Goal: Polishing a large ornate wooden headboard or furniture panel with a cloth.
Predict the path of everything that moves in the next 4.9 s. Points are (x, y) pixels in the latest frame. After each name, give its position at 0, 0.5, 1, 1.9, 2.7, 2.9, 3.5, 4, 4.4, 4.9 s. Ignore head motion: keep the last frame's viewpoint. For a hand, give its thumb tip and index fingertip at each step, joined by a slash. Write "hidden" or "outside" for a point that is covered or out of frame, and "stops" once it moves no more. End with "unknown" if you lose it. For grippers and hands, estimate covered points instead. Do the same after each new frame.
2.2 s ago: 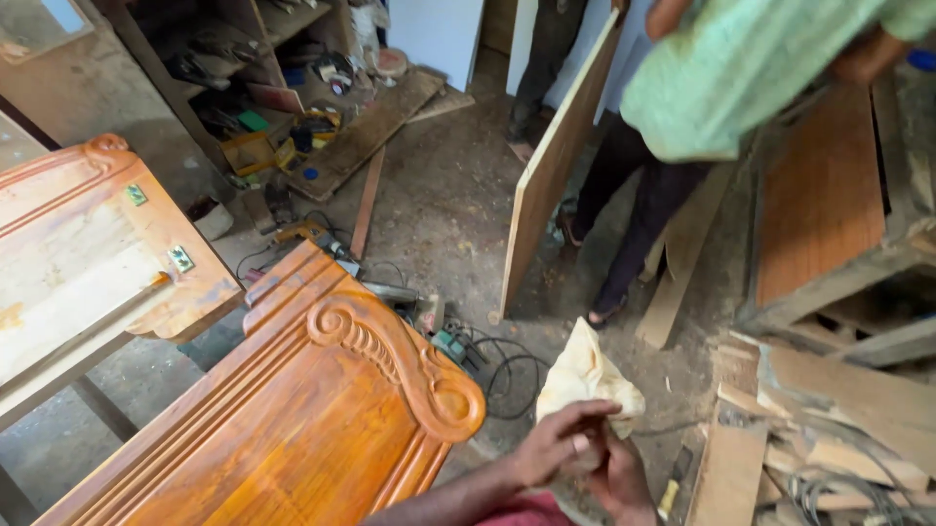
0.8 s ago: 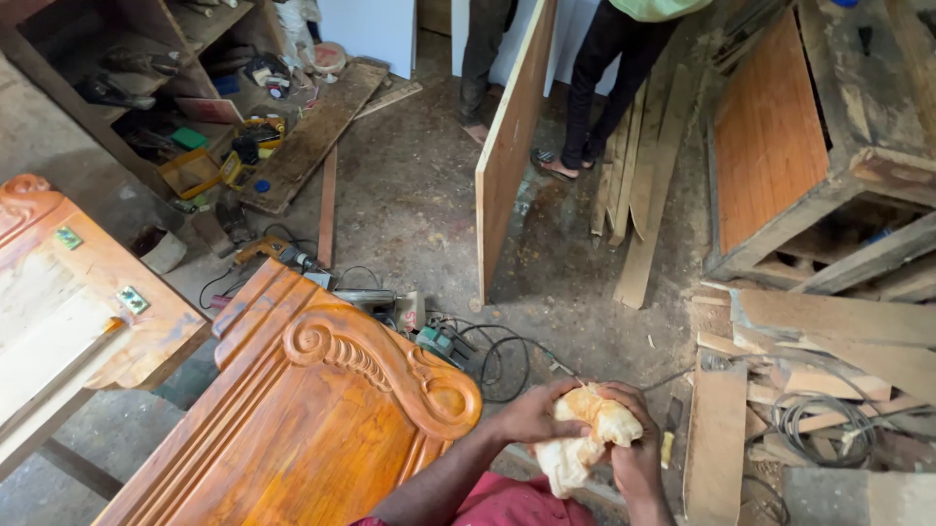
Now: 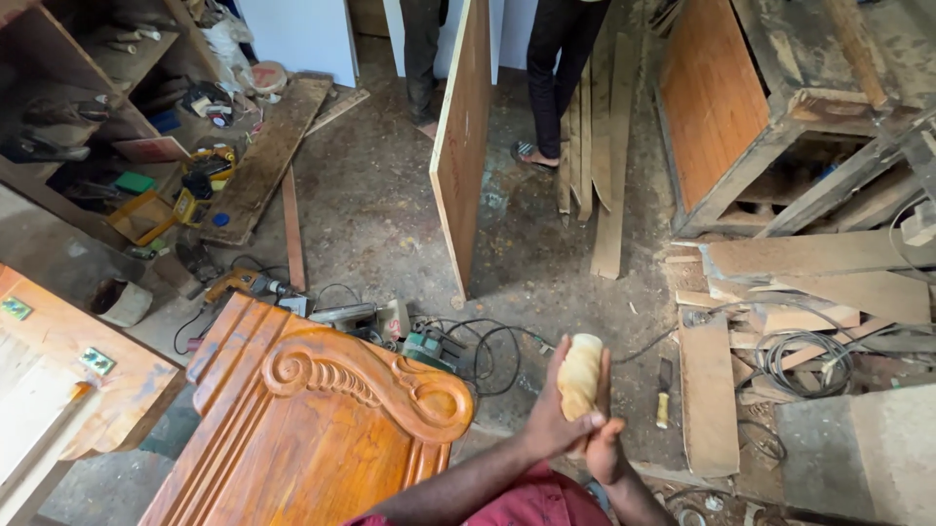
cream polishing cloth: (581, 376) (520, 352) (616, 375) (469, 385) (285, 407) (265, 357) (284, 278) (425, 283) (248, 286) (340, 279)
left hand: (603, 418)/(567, 340) (541, 373)/(517, 325) (589, 432)/(580, 364) (466, 393)/(458, 368) (312, 403)/(267, 394) (292, 352)/(250, 342) (308, 284)/(274, 265) (416, 292)/(405, 268) (276, 280)/(239, 270) (352, 287)/(338, 277)
right hand: (614, 421)/(611, 354) (580, 435)/(563, 371) (636, 389)/(621, 362) (492, 438)/(476, 381) (470, 411)/(460, 376) (473, 416)/(465, 387) (500, 416)/(497, 392) (498, 416)/(499, 398) (533, 413)/(527, 415) (520, 432)/(516, 433)

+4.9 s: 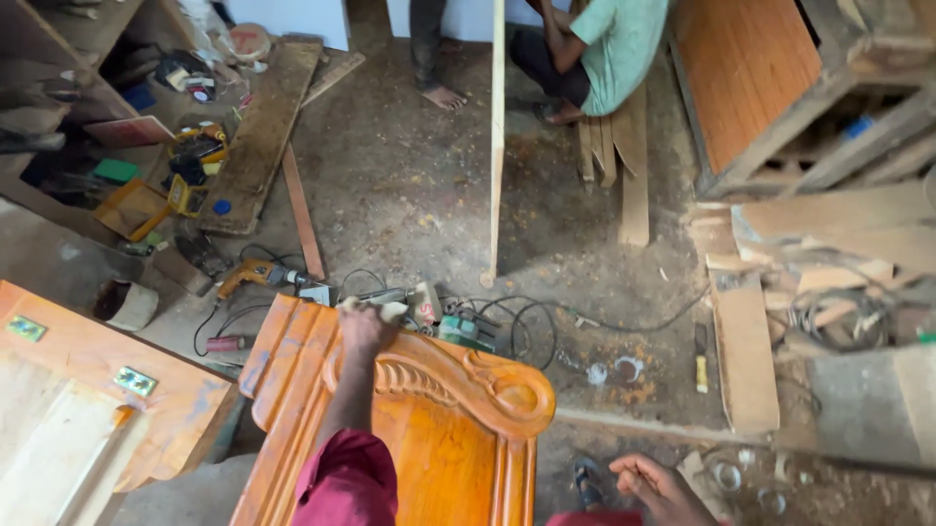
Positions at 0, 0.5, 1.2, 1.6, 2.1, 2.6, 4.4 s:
cream polishing cloth: (383, 311) (532, 367) (705, 415) (724, 449) (646, 471) outside outside
left hand: (399, 319)/(380, 308) (542, 380)/(521, 372) (712, 429)/(706, 421) (731, 453)/(734, 450) (673, 488)/(655, 459) outside outside
right hand: (625, 475)/(615, 471) (633, 492)/(621, 485) (792, 522)/(747, 453) outside outside outside outside

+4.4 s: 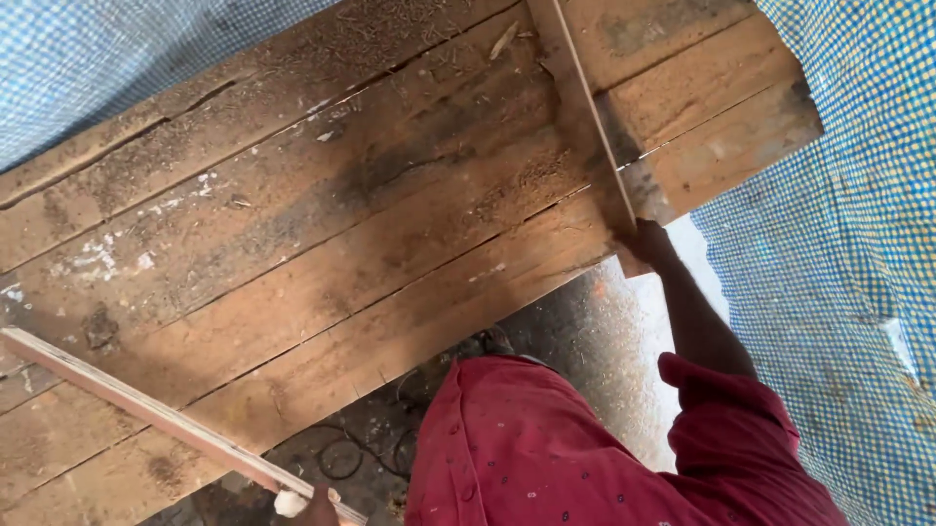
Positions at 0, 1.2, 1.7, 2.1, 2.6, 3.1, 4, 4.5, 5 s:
cream polishing cloth: (291, 503) hidden outside outside outside outside outside outside outside
plain reddish plywood strip: (178, 425) hidden (172, 454) (127, 431) (102, 481) outside outside outside outside
plywood strip with printed lettering: (581, 102) (725, 114) (667, 110) (521, 139) (345, 219) (481, 165) (251, 344) (429, 310) (123, 465)
right hand: (613, 241)/(627, 224) (684, 209)/(728, 196) (642, 175)/(677, 160) (548, 194)/(561, 166) (427, 249)/(426, 218) (500, 200)/(517, 186) (362, 307)/(354, 284) (459, 313)/(480, 295) (246, 378)/(250, 359)

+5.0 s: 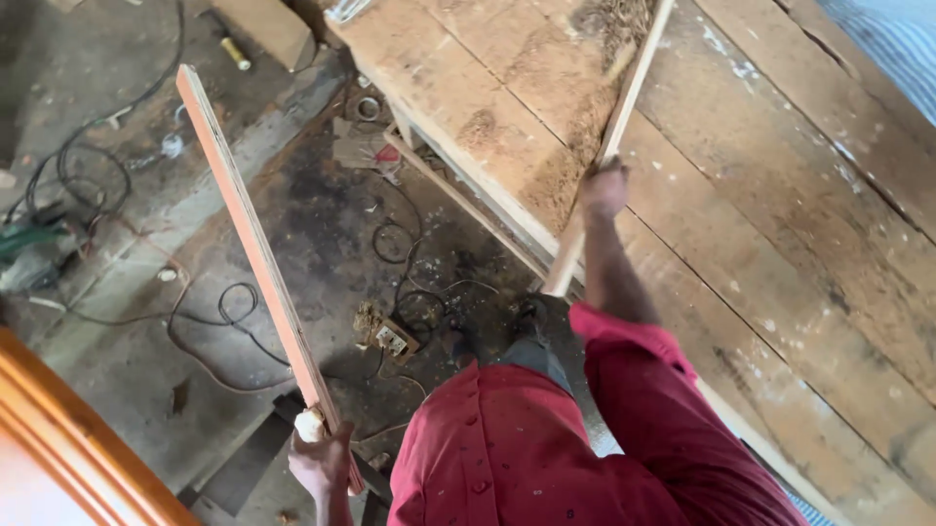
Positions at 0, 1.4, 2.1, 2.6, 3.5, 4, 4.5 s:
cream polishing cloth: (310, 425) (453, 467) (467, 457) (429, 494) (465, 447) (473, 460) (453, 449)
plain reddish plywood strip: (269, 281) (366, 375) (379, 357) (314, 363) (392, 362) (399, 389) (387, 374)
plywood strip with printed lettering: (620, 117) (643, 58) (686, 63) outside (523, 122) (658, 1) (585, 210)
left hand: (347, 421)/(319, 416) (486, 444)/(465, 454) (498, 435)/(479, 439) (473, 487)/(446, 486) (497, 428)/(484, 439) (504, 443)/(497, 454) (482, 430)/(474, 442)
right hand: (596, 165)/(613, 163) (659, 78)/(685, 72) (695, 88)/(726, 74) (771, 28)/(811, 17) (560, 130)/(573, 100) (671, 36)/(699, 37) (629, 213)/(636, 190)

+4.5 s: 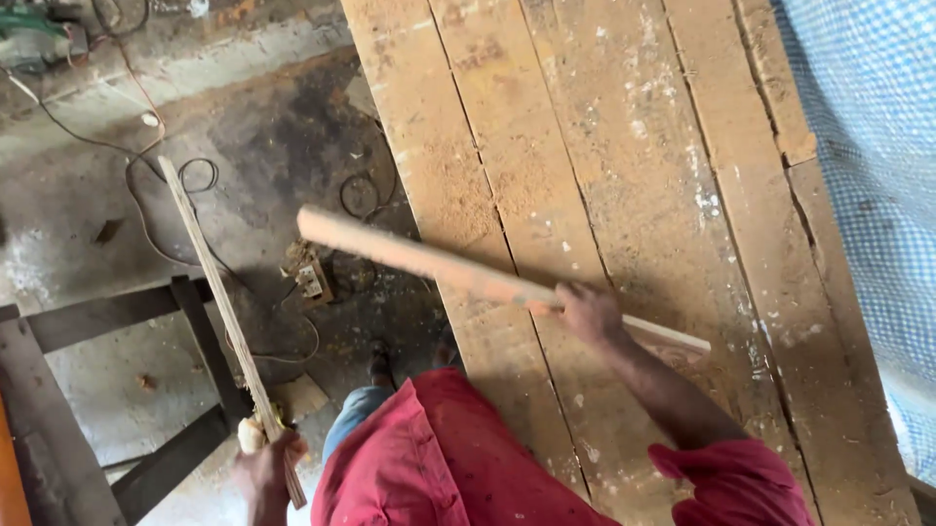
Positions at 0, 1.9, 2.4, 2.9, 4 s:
cream polishing cloth: (252, 435) hidden (292, 354) (210, 381) (356, 72)
plain reddish plywood strip: (234, 333) hidden (320, 216) (227, 195) (479, 9)
plywood strip with printed lettering: (502, 285) (735, 214) (749, 281) (675, 402) outside
right hand: (539, 312)/(560, 293) (726, 265)/(755, 277) (723, 325)/(717, 335) (589, 445)/(594, 459) outside

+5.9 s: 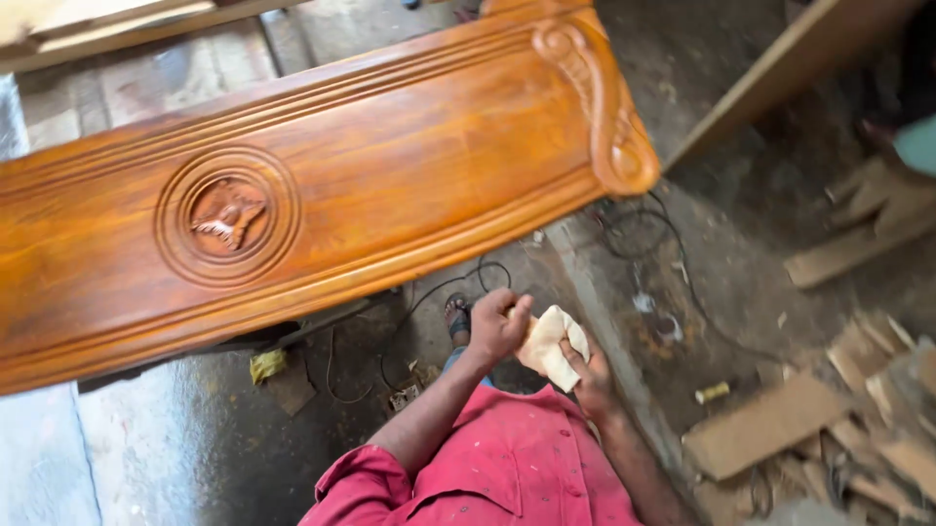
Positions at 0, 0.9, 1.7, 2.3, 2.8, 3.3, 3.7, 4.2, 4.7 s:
cream polishing cloth: (557, 346) (469, 125) (218, 223) (425, 200) (555, 265) (658, 446) (587, 421) (609, 430) (624, 478)
left hand: (533, 303)/(522, 307) (254, 259)/(234, 265) (314, 362)/(314, 372) (345, 329)/(343, 342) (436, 350)/(426, 356) (457, 352)/(448, 354) (418, 378)/(408, 382) (406, 380)/(394, 387) (483, 373)/(474, 369)
right hand: (565, 340)/(557, 326) (465, 137)/(468, 116) (239, 225)/(220, 224) (424, 217)/(418, 199) (562, 275)/(556, 259) (661, 420)/(667, 423) (591, 399)/(597, 399) (610, 402)/(621, 402) (628, 454)/(635, 454)

